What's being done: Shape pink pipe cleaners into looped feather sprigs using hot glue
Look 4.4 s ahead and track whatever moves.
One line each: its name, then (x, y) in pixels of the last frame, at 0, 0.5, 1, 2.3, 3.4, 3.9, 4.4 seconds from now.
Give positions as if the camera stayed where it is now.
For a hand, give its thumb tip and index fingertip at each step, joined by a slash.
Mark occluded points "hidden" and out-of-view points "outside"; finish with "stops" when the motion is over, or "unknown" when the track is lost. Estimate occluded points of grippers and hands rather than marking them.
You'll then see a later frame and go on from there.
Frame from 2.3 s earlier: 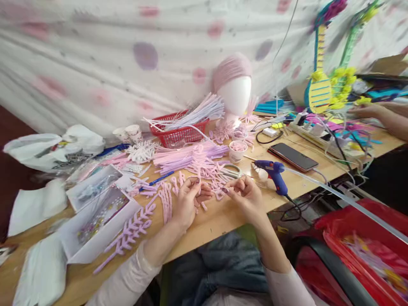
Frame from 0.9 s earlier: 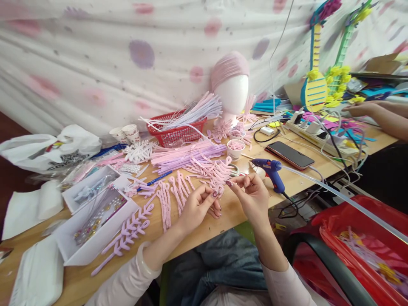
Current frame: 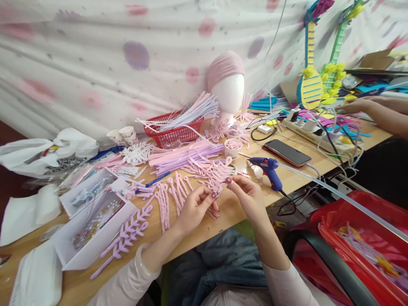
small pink pipe cleaner loop: (224, 183) (223, 183) (222, 183) (220, 184) (218, 188) stops
right hand: (226, 181)/(225, 181) (228, 181)/(225, 182) (227, 181)/(224, 182) (224, 183)/(223, 187) (241, 176)/(235, 165) (244, 176)/(231, 170) (241, 177)/(228, 172)

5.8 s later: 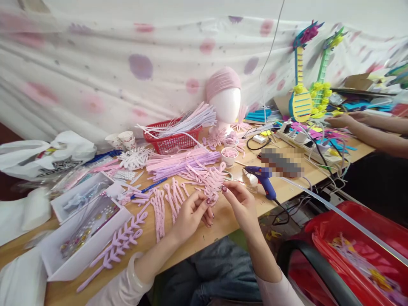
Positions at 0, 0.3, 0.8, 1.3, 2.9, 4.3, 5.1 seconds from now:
pink pipe cleaner feather sprig: (215, 180) (217, 182) (216, 181) (214, 180) (202, 172) (205, 170) (189, 167)
blue hot glue gun: (263, 178) (263, 178) (263, 178) (263, 178) hidden (240, 197) (261, 178)
left hand: (212, 199)/(209, 205) (213, 200)/(210, 206) (212, 200)/(209, 205) (212, 199)/(209, 205) (206, 194)/(202, 196) (206, 194)/(203, 196) (197, 189)/(196, 193)

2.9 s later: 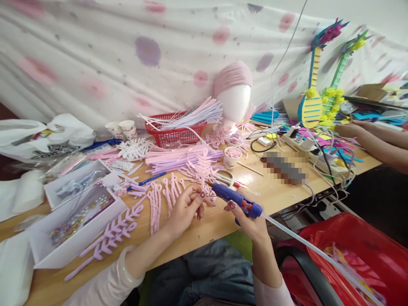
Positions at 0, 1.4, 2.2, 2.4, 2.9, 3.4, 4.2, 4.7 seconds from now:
pink pipe cleaner feather sprig: (204, 170) (206, 169) (190, 163) (189, 162) (192, 163) (192, 163) (206, 171) (211, 174)
blue hot glue gun: hidden (242, 201) (265, 183) stops
small pink pipe cleaner loop: hidden hidden (212, 198) (212, 198) (208, 199) (228, 192) (213, 197) (215, 198)
left hand: (206, 193)/(201, 195) (206, 193)/(203, 196) (197, 187)/(195, 191) (195, 187)/(194, 191) (196, 187)/(195, 191) (198, 187)/(196, 192) (208, 195)/(206, 198) (208, 199)/(207, 199)

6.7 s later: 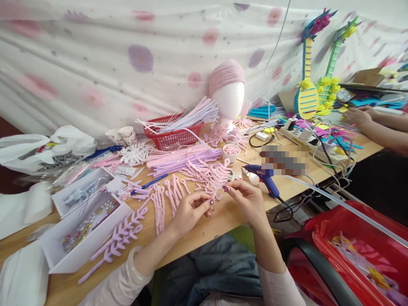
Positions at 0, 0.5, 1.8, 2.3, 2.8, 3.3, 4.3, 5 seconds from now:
right hand: (226, 187)/(225, 189) (227, 187)/(226, 188) (223, 188)/(223, 191) (223, 189)/(223, 191) (225, 187)/(225, 185) (226, 186)/(225, 186) (238, 180)/(229, 177) (248, 178)/(233, 177)

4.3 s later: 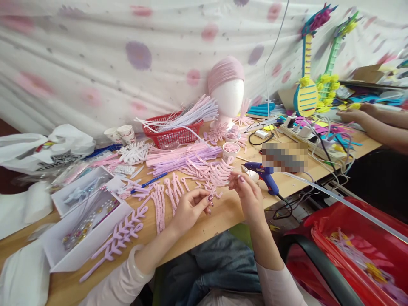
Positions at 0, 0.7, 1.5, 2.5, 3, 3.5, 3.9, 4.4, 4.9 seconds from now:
pink pipe cleaner feather sprig: (220, 174) (220, 173) (219, 173) (211, 170) (209, 166) (203, 165) (203, 164) (205, 164) (206, 165)
blue hot glue gun: (264, 174) (264, 174) (264, 174) (264, 174) (285, 170) (246, 193) (239, 193) stops
left hand: (215, 198)/(211, 198) (215, 197)/(211, 198) (213, 197)/(210, 197) (209, 194)/(207, 195) (208, 190)/(206, 191) (207, 189)/(205, 188) (208, 190)/(204, 190) stops
right hand: (238, 178)/(229, 174) (248, 175)/(233, 175) (245, 177)/(231, 178) (270, 181)/(280, 193) (269, 172)/(271, 176) (233, 192)/(234, 199) (227, 192)/(226, 196) stops

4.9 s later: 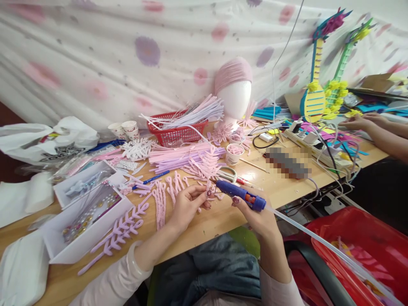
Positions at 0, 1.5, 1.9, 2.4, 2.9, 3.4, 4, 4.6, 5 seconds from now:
pink pipe cleaner feather sprig: (210, 165) (200, 163) (213, 167) (212, 169) (206, 165) (204, 165) (214, 170) (218, 172) (221, 174)
blue hot glue gun: (243, 196) (267, 177) stops
small pink pipe cleaner loop: hidden (227, 194) (211, 199) (213, 197) (215, 198) (214, 197) (221, 190) stops
left hand: (211, 192)/(207, 192) (206, 187)/(202, 189) (212, 194)/(208, 191) (210, 194)/(208, 192) (209, 191)/(206, 192) (206, 190)/(203, 188) (215, 195)/(208, 195) (217, 198)/(211, 198) (217, 199)/(213, 198)
right hand: (231, 196)/(230, 199) (231, 195)/(228, 199) (216, 200)/(215, 203) (218, 199)/(218, 200) (222, 198)/(222, 197) (220, 196)/(218, 194) (230, 190)/(229, 191) (225, 185)/(224, 187) (226, 186)/(225, 189)

